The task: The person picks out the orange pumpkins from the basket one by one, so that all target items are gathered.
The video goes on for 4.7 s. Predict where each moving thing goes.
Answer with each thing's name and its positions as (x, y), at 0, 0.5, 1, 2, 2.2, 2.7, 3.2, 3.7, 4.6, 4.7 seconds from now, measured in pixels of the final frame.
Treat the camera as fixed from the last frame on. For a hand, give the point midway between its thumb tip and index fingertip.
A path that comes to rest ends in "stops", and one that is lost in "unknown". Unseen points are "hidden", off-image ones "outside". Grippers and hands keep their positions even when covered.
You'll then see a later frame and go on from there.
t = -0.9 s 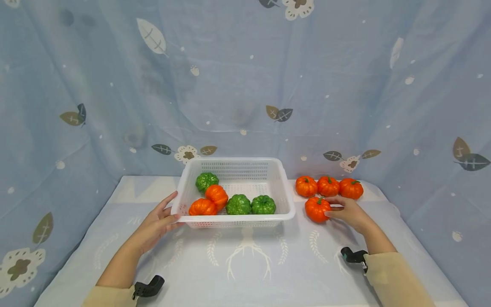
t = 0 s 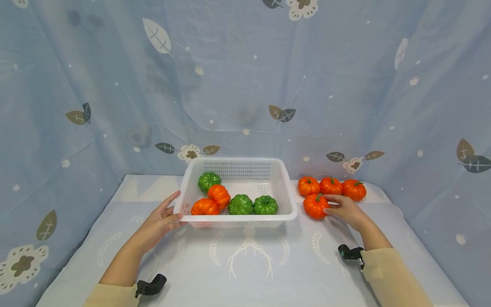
orange toy pumpkin: (219, 197) (219, 197) (219, 197) (219, 197) (219, 197) (219, 197) (218, 196) (219, 194) (247, 177) (255, 175)
right hand: (322, 204) (322, 204) (321, 193) (244, 177) (229, 179) (213, 187) (213, 191) (214, 188) (247, 171) (257, 170)

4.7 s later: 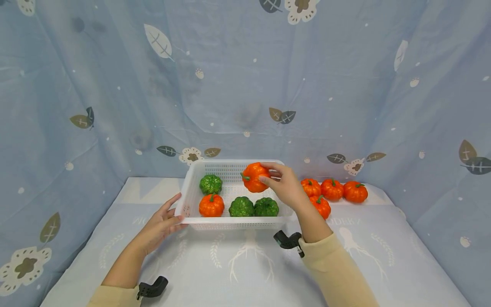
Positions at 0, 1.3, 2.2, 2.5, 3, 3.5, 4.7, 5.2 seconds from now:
orange toy pumpkin: (255, 177) (337, 194) (345, 208) stops
right hand: (257, 172) (345, 189) (354, 205) (355, 205) (350, 207) (350, 208) (330, 187) (285, 179)

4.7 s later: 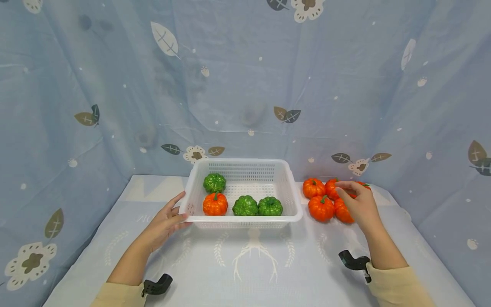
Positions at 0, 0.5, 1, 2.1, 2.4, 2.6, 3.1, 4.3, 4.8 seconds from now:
orange toy pumpkin: (215, 205) (215, 205) (215, 205) (214, 205) (213, 205) (211, 207) (210, 208) (239, 183) (273, 179)
right hand: (335, 187) (289, 179) (245, 181) (212, 196) (212, 198) (211, 201) (206, 202) (238, 175) (275, 172)

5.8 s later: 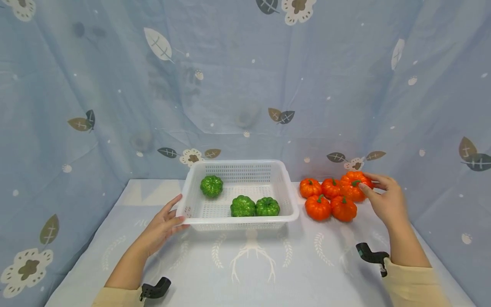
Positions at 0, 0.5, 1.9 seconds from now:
orange toy pumpkin: (355, 187) (372, 197) (370, 211)
right hand: (361, 179) (381, 190) (378, 206)

